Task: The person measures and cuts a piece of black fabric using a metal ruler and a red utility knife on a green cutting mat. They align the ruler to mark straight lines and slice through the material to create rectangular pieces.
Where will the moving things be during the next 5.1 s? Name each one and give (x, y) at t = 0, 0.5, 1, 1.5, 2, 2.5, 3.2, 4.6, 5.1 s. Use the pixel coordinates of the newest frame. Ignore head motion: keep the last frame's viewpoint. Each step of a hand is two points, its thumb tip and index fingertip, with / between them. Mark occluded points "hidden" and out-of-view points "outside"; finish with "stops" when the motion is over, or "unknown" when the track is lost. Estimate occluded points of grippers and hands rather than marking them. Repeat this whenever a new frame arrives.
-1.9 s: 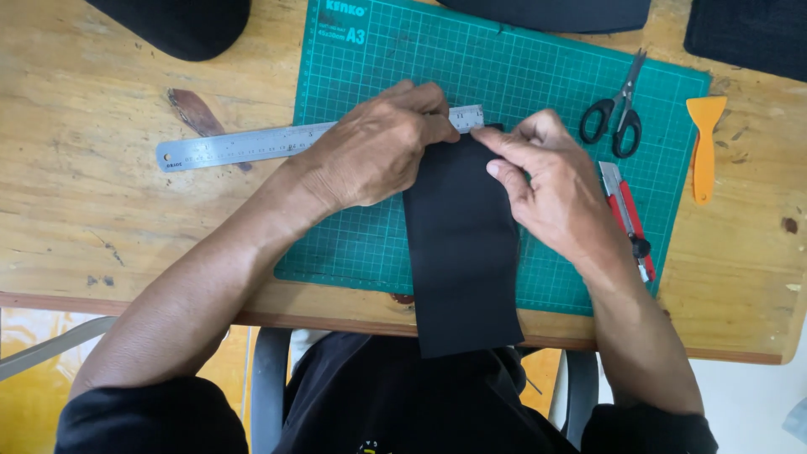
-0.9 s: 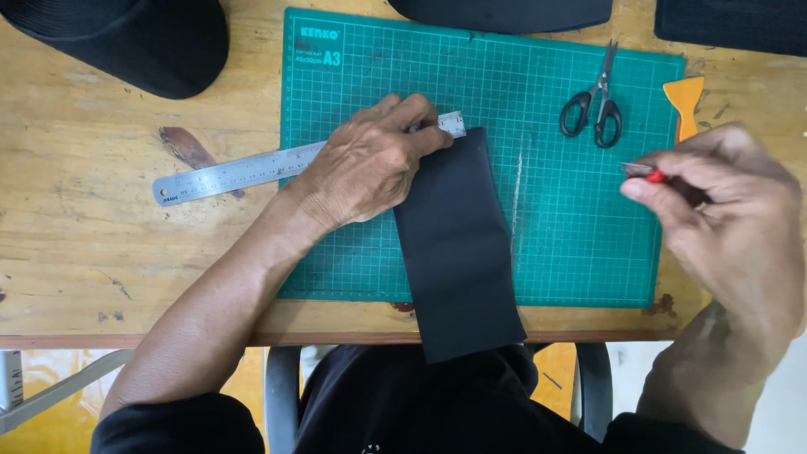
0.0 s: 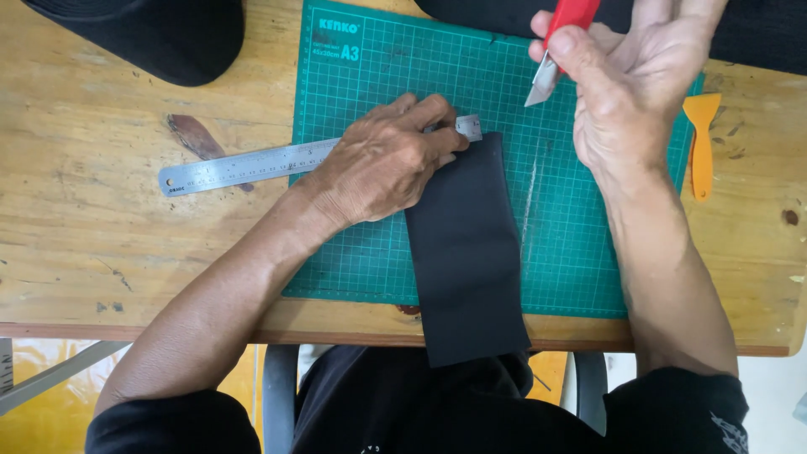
metal ruler: (320, 154) (324, 155) (325, 152) (328, 150) (333, 148) stops
red utility knife: (571, 19) (568, 56) (555, 43) (523, 27) (522, 24) (524, 26) (520, 29) (527, 34) (530, 31)
left hand: (453, 149)/(462, 142) (431, 133)/(468, 139) (437, 136)/(465, 137) (431, 145)/(472, 135) (432, 147)/(474, 132) (435, 143)/(475, 132) (430, 145)/(474, 133) (467, 167)/(476, 139) (464, 168)/(476, 139)
right hand: (554, 27)/outside (568, 48)/(582, 24) (533, 56)/(537, 25) (499, 57)/outside (483, 70)/outside (483, 69)/outside (476, 79)/outside (481, 90)/(484, 32) (486, 81)/(488, 26)

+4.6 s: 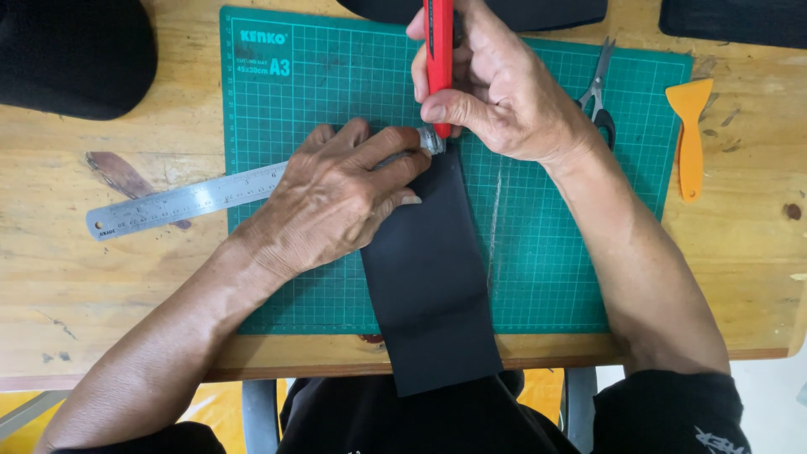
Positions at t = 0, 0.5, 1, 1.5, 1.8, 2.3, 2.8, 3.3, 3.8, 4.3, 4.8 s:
red utility knife: (439, 57) (441, 53) (444, 50) (446, 60) (445, 62) (447, 64) (448, 63) (443, 66) (448, 63) (475, 42) (514, 94)
right hand: (415, 109)/(412, 41) (418, 99)/(417, 33) (425, 93)/(420, 25) (431, 93)/(416, 25) (429, 98)/(414, 28) (428, 97)/(414, 31) (429, 97)/(414, 30) (426, 109)/(417, 39) (424, 116)/(421, 48) (444, 72)/(475, 52) (505, 140)/(529, 88)

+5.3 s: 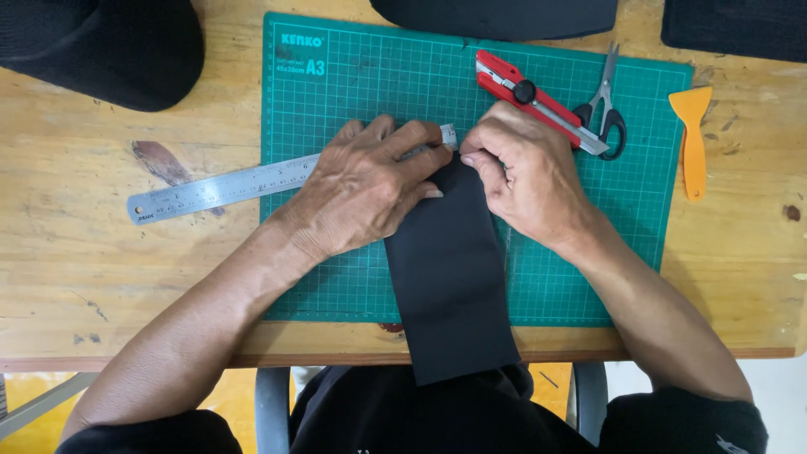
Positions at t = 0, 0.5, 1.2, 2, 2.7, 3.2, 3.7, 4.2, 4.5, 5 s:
metal ruler: (291, 174) (293, 168) (249, 135) (322, 158) (353, 208) (361, 204) (387, 191) (399, 204) (407, 201) (416, 198)
rectangular piece of black fabric: (448, 262) (448, 251) (426, 209) (404, 196) stops
left hand: (439, 185)/(449, 151) (397, 163)/(381, 129) (263, 41)/(256, 61) (294, 62)/(313, 68) (361, 126)/(322, 100) (366, 118)/(347, 131) (370, 134)/(356, 121) (390, 166)/(377, 97) (399, 162)/(383, 88) (416, 153)/(388, 78)
right hand: (467, 143)/(469, 154) (473, 134)/(487, 138) (482, 99)/(492, 103) (438, 209)/(450, 188) (432, 230)/(440, 195) (440, 295)/(434, 199) (438, 311)/(431, 201) (433, 313)/(410, 204) (427, 323)/(407, 207) (424, 335)/(414, 211)

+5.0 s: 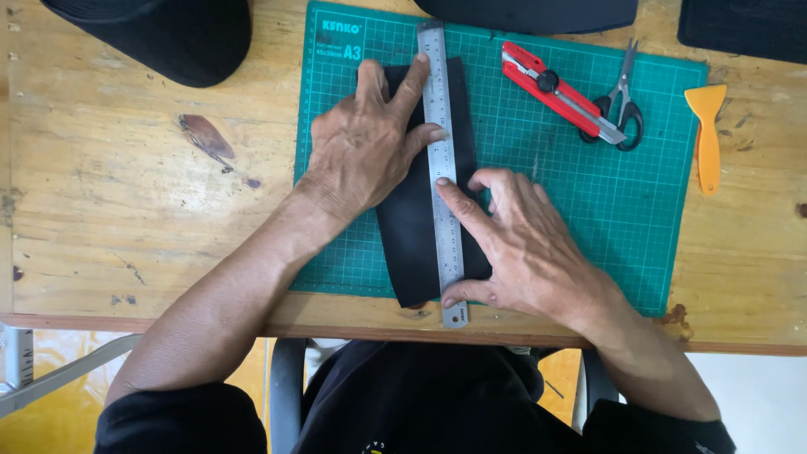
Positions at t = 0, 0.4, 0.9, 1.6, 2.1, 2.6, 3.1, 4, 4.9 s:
left hand: (444, 133)/(422, 60) (466, 189)/(435, 107) (451, 265)/(444, 115) (465, 269)/(450, 117) (469, 265)/(455, 124) (474, 274)/(457, 127) (469, 276)/(461, 161) (461, 240)/(447, 109) (461, 241)/(445, 109)
right hand: (444, 308)/(441, 184) (469, 304)/(474, 227) (485, 280)/(480, 260) (480, 285)/(483, 265) (483, 291)/(489, 279) (485, 281)/(492, 278) (484, 282)/(492, 279) (473, 304)/(492, 280) (465, 69)/(465, 59)

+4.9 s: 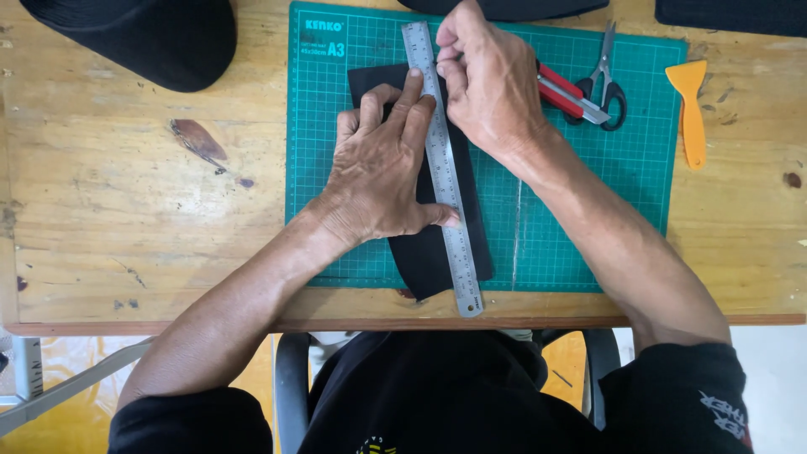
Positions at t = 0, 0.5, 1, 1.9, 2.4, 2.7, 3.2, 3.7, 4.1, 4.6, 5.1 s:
red utility knife: (555, 88) (555, 88) (555, 88) (555, 88) (555, 88) (555, 88) (555, 88) (561, 73) (631, 120) (702, 199) (623, 169)
left hand: (454, 226)/(429, 96) (457, 225)/(428, 123) (455, 228)/(433, 110) (460, 240)/(432, 114) (452, 228)/(433, 111) (452, 233)/(427, 127) (451, 233)/(422, 133) (455, 235)/(427, 124) stops
right hand: (445, 54)/(444, 43) (447, 56)/(447, 42) (500, 249)/(491, 221) (476, 267)/(484, 262) (476, 272)/(477, 253) (469, 99)/(476, 82) (454, 64)/(459, 55) (550, 91)/(549, 56) (585, 141)/(610, 99) (699, 234)/(714, 189) (609, 198)/(659, 138)

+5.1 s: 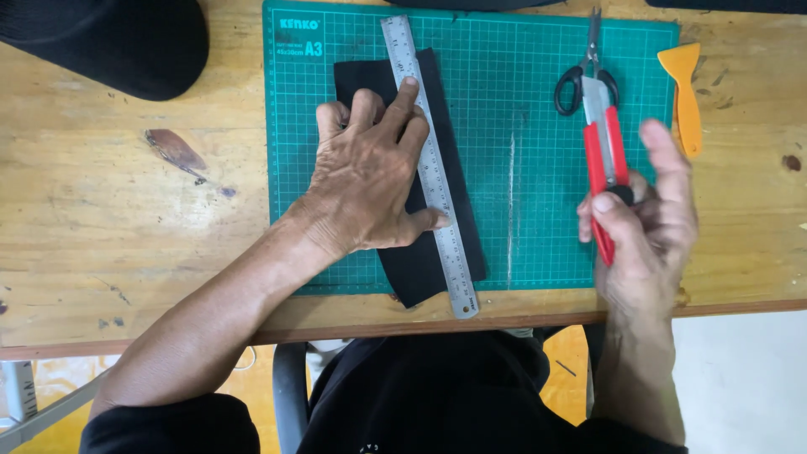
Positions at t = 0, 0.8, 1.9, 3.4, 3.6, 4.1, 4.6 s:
red utility knife: (607, 170) (437, 122) (427, 119) (441, 230) (450, 256) (460, 299) (467, 337)
right hand: (599, 195)/(648, 131) (450, 142)/(455, 82) (438, 156)/(437, 75) (472, 248)/(450, 174) (480, 269)/(453, 197) (485, 310)/(462, 242) (491, 347)/(470, 285)

